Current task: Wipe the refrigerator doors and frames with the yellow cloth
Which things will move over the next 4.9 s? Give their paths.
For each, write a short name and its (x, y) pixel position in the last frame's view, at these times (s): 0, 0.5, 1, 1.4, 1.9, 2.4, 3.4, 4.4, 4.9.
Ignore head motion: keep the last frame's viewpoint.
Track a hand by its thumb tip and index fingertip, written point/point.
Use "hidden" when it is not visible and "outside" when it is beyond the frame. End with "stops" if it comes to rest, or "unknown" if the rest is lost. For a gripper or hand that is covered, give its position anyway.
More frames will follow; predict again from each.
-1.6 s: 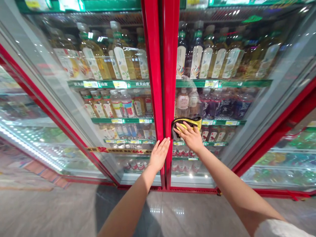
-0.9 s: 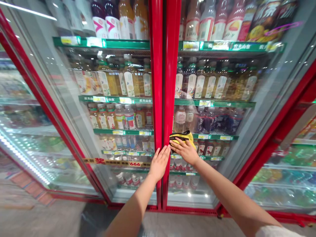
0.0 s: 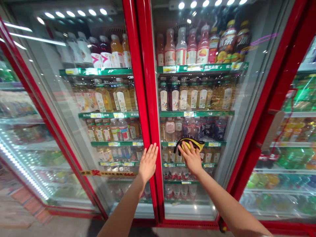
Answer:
yellow cloth with black trim: (189, 146) (202, 141) (219, 139) (239, 135) (244, 131) (242, 106) (216, 117) (180, 116) (169, 125)
left hand: (153, 162)/(158, 147) (163, 154)/(168, 140) (178, 149)/(186, 137) (194, 148)/(203, 137) (203, 144)/(213, 134) (199, 140)/(209, 128) (179, 147)/(189, 135) (156, 148)/(159, 136) (147, 156)/(154, 144)
right hand: (185, 154)/(178, 145) (194, 149)/(191, 138) (209, 145)/(211, 134) (225, 140)/(233, 129) (233, 135)/(240, 124) (227, 116)/(231, 102) (203, 127)/(203, 116) (169, 127)/(167, 115) (161, 133)/(157, 123)

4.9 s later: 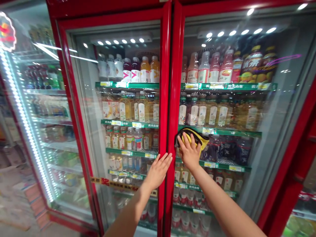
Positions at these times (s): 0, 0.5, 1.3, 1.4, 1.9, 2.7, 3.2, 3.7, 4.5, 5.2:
yellow cloth with black trim: (191, 140) (184, 143) (175, 141) (177, 143) (179, 112) (180, 91) (178, 140) (187, 98) (181, 94) (184, 141)
left hand: (165, 171)/(173, 158) (166, 164)/(174, 152) (180, 152)/(177, 138) (181, 154)/(180, 138) (178, 123)/(180, 108) (180, 102)/(183, 83) (177, 150)/(180, 136) (188, 108)/(189, 88) (180, 106)/(183, 88) (184, 148)/(184, 134)
right hand: (182, 148)/(179, 136) (182, 154)/(179, 141) (197, 139)/(182, 134) (193, 144)/(187, 137) (198, 144)/(193, 131) (200, 151)/(198, 138) (213, 150)/(212, 137) (217, 128)/(219, 115) (217, 130)/(222, 118) (219, 130)/(221, 118)

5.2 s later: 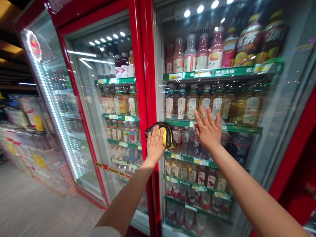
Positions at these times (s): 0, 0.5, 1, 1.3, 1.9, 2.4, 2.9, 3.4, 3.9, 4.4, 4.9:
yellow cloth with black trim: (162, 135) (176, 93) (186, 73) (190, 96) (212, 103) (241, 108) (251, 108) (260, 88) (267, 101) (296, 107) outside
left hand: (162, 142)/(162, 128) (176, 102)/(174, 85) (189, 86)/(187, 63) (190, 107)/(195, 90) (208, 113)/(220, 96) (234, 119)/(254, 102) (242, 120)/(274, 101) (261, 104)/(275, 78) (256, 114)/(284, 96) (287, 119)/outside (294, 108)/outside
right hand: (194, 125)/(194, 111) (194, 123)/(193, 110) (218, 131)/(213, 120) (229, 137)/(223, 126) (256, 142)/(244, 130) (284, 147)/(274, 128) (287, 149)/(271, 130) (288, 147)/(274, 134) (302, 143)/(284, 134) outside outside

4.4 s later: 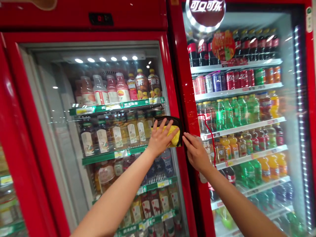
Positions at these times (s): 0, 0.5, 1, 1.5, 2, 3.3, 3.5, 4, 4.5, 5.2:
yellow cloth with black trim: (169, 132) (169, 125) (162, 112) (152, 101) (133, 97) (98, 114) (93, 134) (67, 133) (50, 132) (28, 102)
left hand: (170, 141)/(179, 130) (170, 133)/(175, 117) (164, 126)/(159, 106) (155, 117)/(148, 98) (135, 112)/(129, 93) (99, 131)/(90, 110) (95, 151)/(87, 131) (68, 151)/(59, 130) (53, 148)/(43, 128) (25, 119)/(19, 100)
right hand: (189, 148)/(181, 136) (184, 130)/(174, 117) (169, 118)/(164, 113) (156, 114)/(151, 99) (139, 109)/(131, 95) (100, 130)/(90, 112) (96, 152)/(82, 136) (71, 151)/(55, 134) (55, 147)/(42, 131) (31, 116)/(23, 102)

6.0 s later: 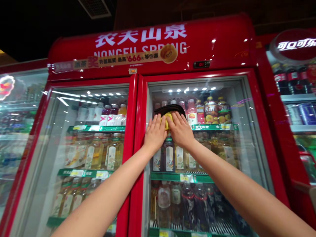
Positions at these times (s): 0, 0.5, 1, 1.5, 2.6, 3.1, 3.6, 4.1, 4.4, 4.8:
yellow cloth with black trim: (169, 117) (195, 109) (204, 97) (247, 126) (210, 139) (191, 140) (171, 156) (155, 196) (158, 181) (163, 196)
left hand: (165, 129)/(165, 115) (190, 121)/(191, 107) (201, 107)/(200, 94) (242, 140)/(244, 124) (203, 154)/(206, 137) (182, 157)/(186, 139) (159, 168)/(167, 155) (140, 212)/(150, 197) (142, 197)/(153, 182) (156, 214)/(161, 189)
right hand: (170, 127)/(167, 117) (197, 120)/(194, 108) (209, 105)/(201, 95) (249, 140)/(246, 124) (217, 150)/(209, 136) (195, 153)/(187, 141) (171, 168)/(167, 158) (155, 212)/(151, 199) (157, 195)/(154, 182) (171, 210)/(159, 198)

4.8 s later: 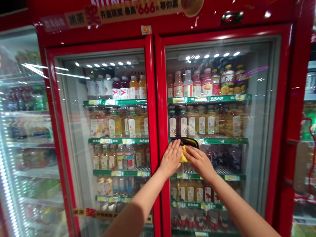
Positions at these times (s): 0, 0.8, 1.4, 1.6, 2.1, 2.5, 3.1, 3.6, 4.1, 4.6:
yellow cloth with black trim: (184, 150) (192, 152) (165, 167) (160, 172) (166, 178) (166, 181) (160, 212) outside hidden hidden
red-framed glass refrigerator door: (207, 158) (207, 158) (207, 158) (207, 158) (209, 157) (210, 158) (215, 165) (221, 177) (251, 200) (313, 217)
left hand: (179, 161)/(182, 146) (189, 158)/(191, 146) (160, 170)/(163, 163) (154, 178)/(159, 164) (156, 179)/(165, 161) (157, 181)/(168, 165) (152, 204)/(165, 190) (154, 229)/(161, 217) outside unknown
right hand: (191, 157)/(182, 151) (203, 162)/(195, 151) (176, 156)/(171, 146) (164, 147)/(164, 141) (161, 139)/(163, 144) (161, 138)/(163, 143) (158, 149)/(164, 154) (162, 175)/(171, 175) unknown

